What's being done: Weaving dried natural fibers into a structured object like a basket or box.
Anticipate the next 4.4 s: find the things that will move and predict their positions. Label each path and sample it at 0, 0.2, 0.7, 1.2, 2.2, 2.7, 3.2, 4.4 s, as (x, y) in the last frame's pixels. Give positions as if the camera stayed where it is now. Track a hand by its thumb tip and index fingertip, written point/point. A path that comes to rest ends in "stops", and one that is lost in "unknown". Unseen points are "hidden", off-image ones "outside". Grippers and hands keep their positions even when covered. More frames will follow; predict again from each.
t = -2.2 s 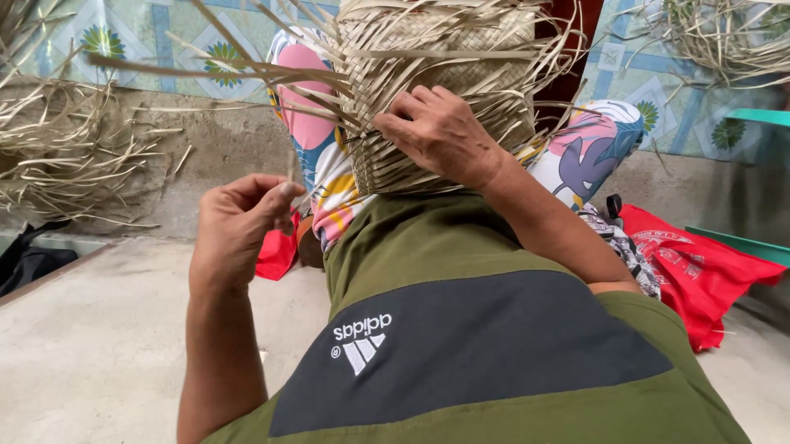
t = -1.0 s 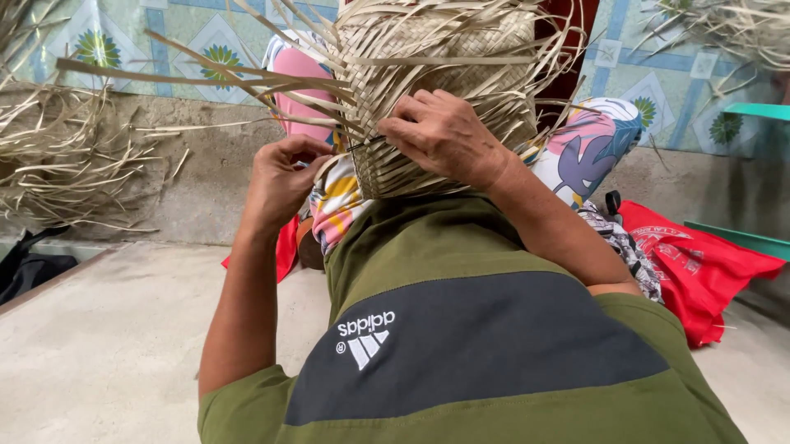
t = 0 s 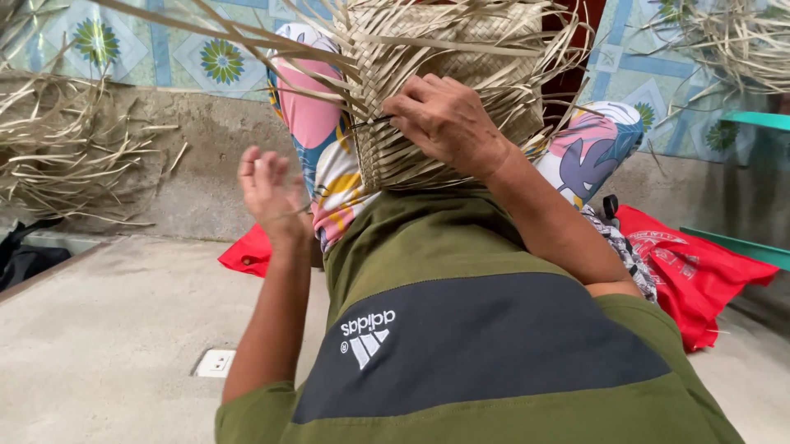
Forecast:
left hand: (264, 160)/(251, 146) (281, 176)/(284, 185) (326, 117)/(343, 107) (238, 125)/(243, 117) (336, 126)/(324, 128) (342, 129)/(329, 134) (343, 128)/(330, 133) (360, 127)/(347, 118)
right hand: (394, 115)/(391, 109) (392, 107)/(390, 104) (388, 112)/(385, 108) (381, 114)/(383, 109) (397, 109)/(392, 101) (397, 111)/(391, 106) (398, 114)/(394, 107) (407, 107)/(407, 107)

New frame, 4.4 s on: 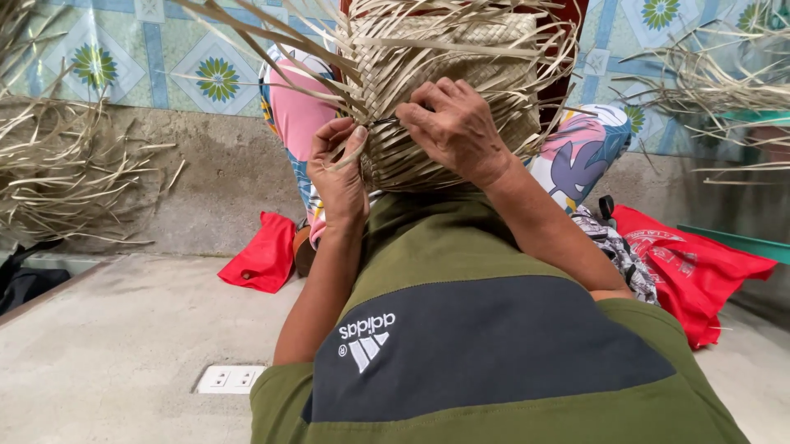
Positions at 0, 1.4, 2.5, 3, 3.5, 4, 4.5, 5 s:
woven straw basket: (447, 86) (468, 88) (470, 92) (474, 90) (467, 93) (464, 96) (466, 96) (457, 97)
black-handled metal weaving tool: (388, 121) (427, 112) (585, 54) (587, 79) (532, 85) (476, 91) (418, 97) (393, 114)
left hand: (361, 133)/(348, 124) (383, 150)/(366, 121) (378, 149)/(368, 113) (388, 118)/(389, 128) (363, 113)/(373, 139) (373, 127)/(386, 131) (377, 128)/(386, 136) (363, 132)/(348, 113)
right hand: (406, 112)/(406, 112) (444, 109)/(439, 107) (585, 57)/(580, 51) (578, 82)/(576, 77) (493, 84)/(486, 82) (439, 88)/(438, 86) (428, 86)/(433, 94) (407, 107)/(405, 106)

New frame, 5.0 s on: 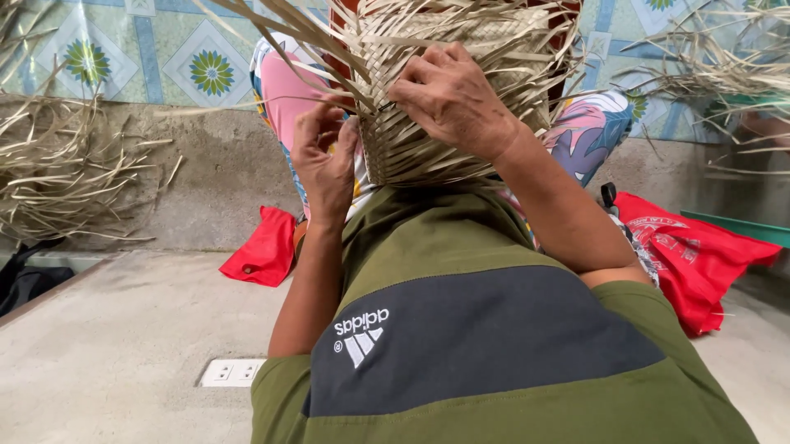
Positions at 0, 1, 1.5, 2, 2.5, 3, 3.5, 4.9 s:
left hand: (354, 125)/(339, 104) (354, 137)/(349, 134) (335, 121)/(341, 109) (346, 115)/(348, 106) (262, 102)/(263, 98) (332, 134)/(320, 127) (345, 134)/(326, 128) (343, 125)/(328, 127)

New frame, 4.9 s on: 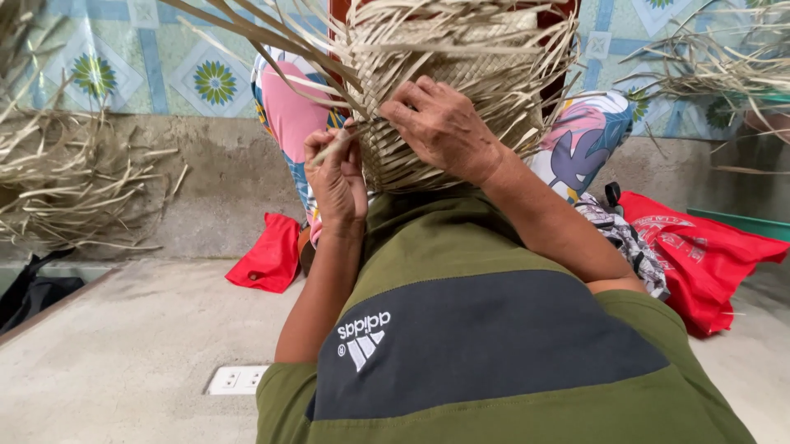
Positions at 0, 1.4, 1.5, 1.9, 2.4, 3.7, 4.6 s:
black-handled metal weaving tool: (373, 118) hidden hidden hidden (415, 88) (437, 30) (388, 102)
left hand: (340, 138)/(325, 140) (359, 141)/(339, 117) (358, 139)/(342, 116) (357, 138)/(342, 115) (352, 134)/(364, 118) (361, 108)/(367, 137) (368, 122)/(373, 131)
right hand: (395, 117)/(388, 112) (500, 41)/(489, 41) (516, 35)/(501, 28) (580, 9)/outside (428, 74)/(427, 71) (442, 32)/(442, 22) (396, 99)/(401, 91)

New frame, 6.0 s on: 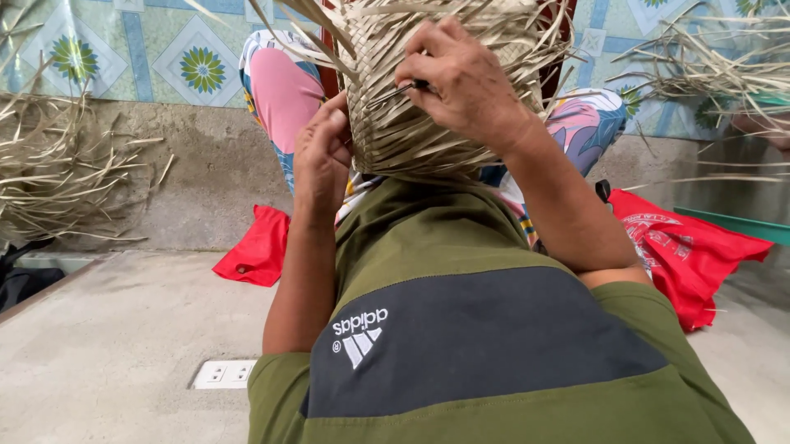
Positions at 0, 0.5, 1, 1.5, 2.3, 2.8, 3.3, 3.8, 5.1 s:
woven straw basket: (444, 80) (445, 80) (453, 65) (453, 62) (455, 61) (459, 58) (450, 58) stops
black-handled metal weaving tool: (405, 86) (385, 86) (412, 38) (404, 48) (407, 46) (422, 47) (430, 40) (426, 45) (396, 87)
left hand: (338, 121)/(354, 90) (364, 108)/(353, 88) (371, 99)/(368, 81) (365, 83)/(365, 82) (368, 79)/(368, 90) (371, 72)/(373, 76) (351, 65)/(356, 87) (360, 90)/(364, 87) (371, 76)/(372, 53)
right hand: (407, 87)/(404, 82) (394, 89)/(401, 77) (413, 47)/(415, 40) (400, 60)/(406, 48) (412, 53)/(412, 39) (416, 80)/(420, 41) (422, 57)/(428, 48) (419, 70)/(421, 39) (388, 56)/(393, 49)

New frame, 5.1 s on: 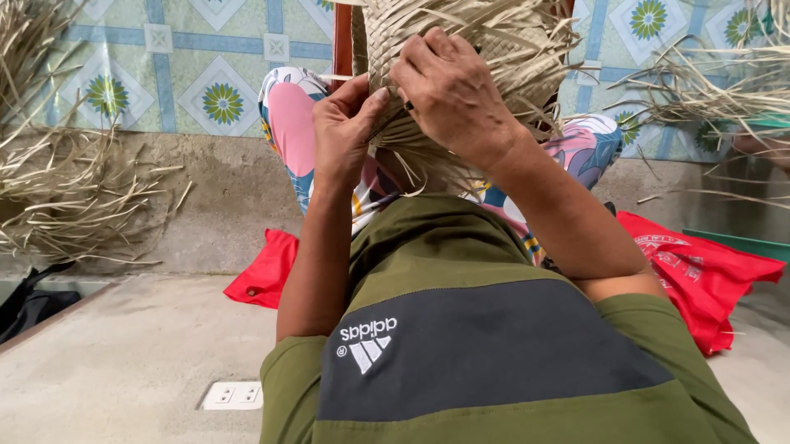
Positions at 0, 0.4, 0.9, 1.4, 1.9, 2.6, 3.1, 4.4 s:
woven straw basket: (457, 74) (437, 76) (439, 100) (456, 114) (447, 118) (446, 118) (451, 118) (458, 106)
black-handled metal weaving tool: (407, 105) (458, 49) hidden hidden hidden hidden (434, 119) (382, 119)
left hand: (384, 95)/(384, 74) (331, 90)/(351, 78) (351, 92)/(353, 93) (349, 95)/(369, 117) (362, 127)/(363, 113) (361, 125)/(366, 115) (369, 125)/(375, 122) (379, 120)/(367, 117)
right hand: (400, 77)/(404, 71) (460, 50)/(459, 36) (448, 126)/(457, 131) (448, 134)/(440, 121) (407, 123)/(407, 116) (448, 113)/(432, 111) (445, 124)/(419, 115) (401, 117)/(400, 116)

